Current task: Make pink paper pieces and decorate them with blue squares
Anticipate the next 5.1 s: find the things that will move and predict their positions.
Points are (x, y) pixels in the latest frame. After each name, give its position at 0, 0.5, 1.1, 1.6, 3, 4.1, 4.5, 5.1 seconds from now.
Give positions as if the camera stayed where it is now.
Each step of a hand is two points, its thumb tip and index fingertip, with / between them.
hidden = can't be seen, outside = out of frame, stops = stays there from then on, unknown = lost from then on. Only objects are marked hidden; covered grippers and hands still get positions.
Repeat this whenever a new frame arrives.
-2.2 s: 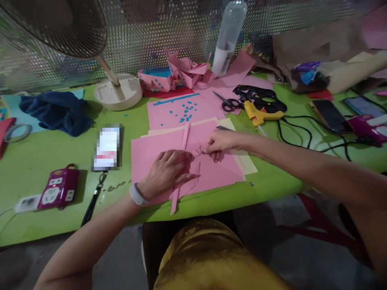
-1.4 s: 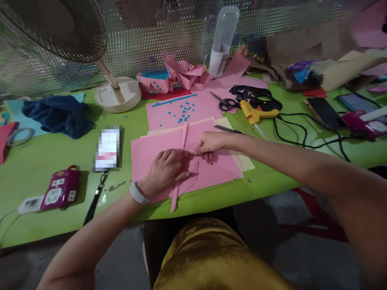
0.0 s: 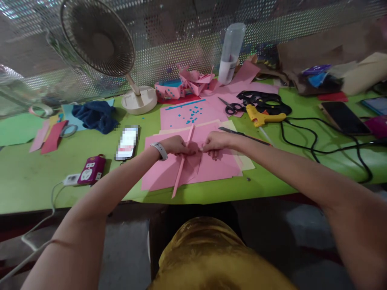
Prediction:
folded pink paper piece: (187, 159) (187, 158) (187, 161) (189, 161) (193, 152) stops
left hand: (195, 154)/(181, 155) (186, 154)/(180, 155) (184, 159)/(179, 155) (186, 170)/(191, 154) (194, 165)/(193, 153) (199, 168)/(197, 149) stops
right hand: (198, 155)/(207, 154) (196, 156)/(208, 154) (194, 163)/(192, 158) (197, 162)/(205, 154) (204, 153)/(199, 153) (205, 154)/(199, 153) (205, 156)/(200, 156) (207, 158)/(204, 156)

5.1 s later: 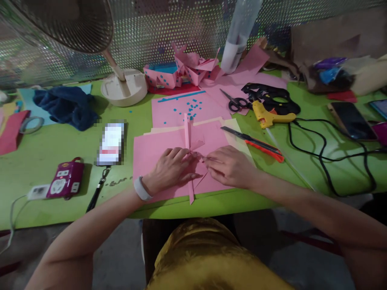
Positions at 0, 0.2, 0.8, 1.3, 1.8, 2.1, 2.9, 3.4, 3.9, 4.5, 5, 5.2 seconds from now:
left hand: (200, 177)/(197, 156) (199, 178)/(197, 157) (199, 177)/(198, 156) (198, 175)/(197, 156) (198, 176)/(197, 156) (199, 160)/(194, 150) (194, 155)/(181, 156) (190, 152)/(183, 156) (190, 152)/(185, 156) (192, 154)/(187, 158) (177, 129)/(173, 143) (173, 126)/(172, 140)
right hand: (209, 166)/(204, 163) (202, 156)/(209, 163) (199, 159)/(213, 163) (203, 159)/(217, 164) (204, 158)/(217, 163) (201, 161)/(215, 166) (198, 164)/(213, 166) (198, 163)/(214, 166) (197, 164)/(215, 166) (197, 164)/(209, 166) (198, 145)/(200, 143) (195, 138)/(202, 139)

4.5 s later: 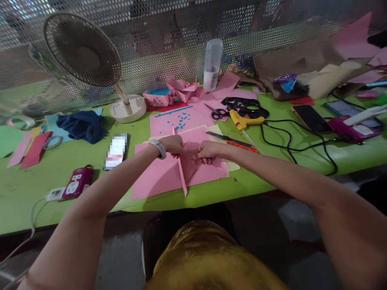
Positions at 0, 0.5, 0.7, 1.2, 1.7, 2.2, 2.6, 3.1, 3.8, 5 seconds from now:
folded pink paper piece: (186, 160) (184, 159) (180, 153) (175, 148) (169, 147) (167, 142) (167, 141) stops
left hand: (182, 155)/(178, 157) (169, 135)/(167, 147) (164, 133)/(166, 144) (177, 144)/(180, 149) (170, 142)/(170, 147) (167, 138)/(171, 138) (168, 139)/(174, 138) (168, 139)/(175, 143) (170, 142)/(172, 135) (171, 143)/(172, 143)
right hand: (187, 162)/(197, 164) (187, 147)/(189, 146) (183, 141)/(189, 142) (179, 138)/(187, 144) (186, 161)/(166, 159) (180, 165)/(170, 165) (175, 159)/(175, 157) (178, 150)/(176, 145) (177, 150)/(182, 144) (174, 151)/(179, 156)

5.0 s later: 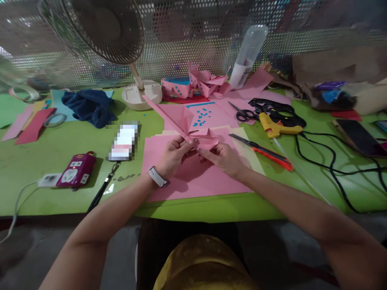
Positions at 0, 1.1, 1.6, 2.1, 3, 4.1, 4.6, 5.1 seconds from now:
folded pink paper piece: (190, 135) (193, 133) (193, 132) (193, 133) (195, 131) (193, 160) (199, 143) (191, 141)
left hand: (196, 141)/(194, 141) (195, 140)/(192, 143) (205, 153)/(200, 145) (206, 152)/(198, 145) (204, 155)/(205, 144) (183, 138)/(187, 148) (199, 138)/(198, 145) (195, 136)/(199, 139)
right hand: (198, 151)/(199, 158) (202, 149)/(207, 160) (202, 149)/(205, 157) (202, 147)/(204, 157) (205, 146)/(203, 155) (203, 170)/(208, 174) (198, 145)/(197, 156) (192, 153)/(196, 172)

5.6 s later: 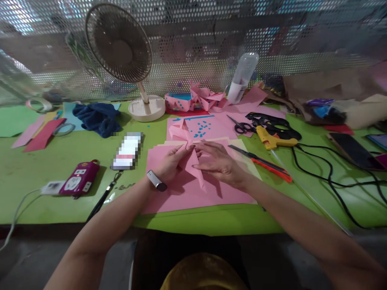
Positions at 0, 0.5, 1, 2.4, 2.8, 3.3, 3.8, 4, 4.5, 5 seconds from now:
folded pink paper piece: (190, 151) (185, 141) (187, 143) (188, 143) (188, 143) (185, 143) stops
left hand: (193, 147)/(195, 145) (195, 148)/(197, 147) (198, 153)/(197, 154) (199, 153)/(202, 154) (200, 153)/(203, 153) (196, 150)/(200, 150) (196, 149)/(198, 154) (195, 148)/(195, 157) (195, 148)/(198, 148) (195, 148)/(199, 146)
right hand: (203, 170)/(194, 171) (199, 163)/(197, 164) (200, 159)/(199, 162) (199, 159)/(200, 164) (199, 159)/(201, 164) (200, 156)/(202, 160) (196, 159)/(197, 169) (195, 161)/(197, 168) (193, 165)/(194, 170) (195, 166)/(196, 170)

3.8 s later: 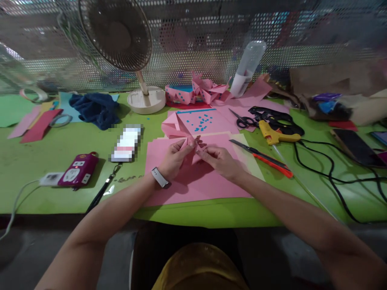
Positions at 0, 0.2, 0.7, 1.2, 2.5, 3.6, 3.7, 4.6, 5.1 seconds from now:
folded pink paper piece: (185, 136) (185, 136) (185, 138) (185, 137) (192, 141) (193, 143) (193, 143) (195, 144) (196, 144)
left hand: (197, 141)/(198, 147) (196, 141)/(195, 150) (195, 141)/(199, 140) (196, 140)/(200, 139) (200, 147)/(201, 149) (201, 147)/(202, 152) (202, 147)/(203, 152) (204, 152)/(206, 154) (203, 151)/(204, 154)
right hand: (197, 152)/(197, 162) (196, 154)/(197, 162) (194, 158)/(194, 164) (196, 159)/(196, 163) (205, 160)/(204, 166) (204, 163)/(201, 170) (204, 164)/(202, 170) (204, 168)/(204, 172) (205, 168)/(204, 172)

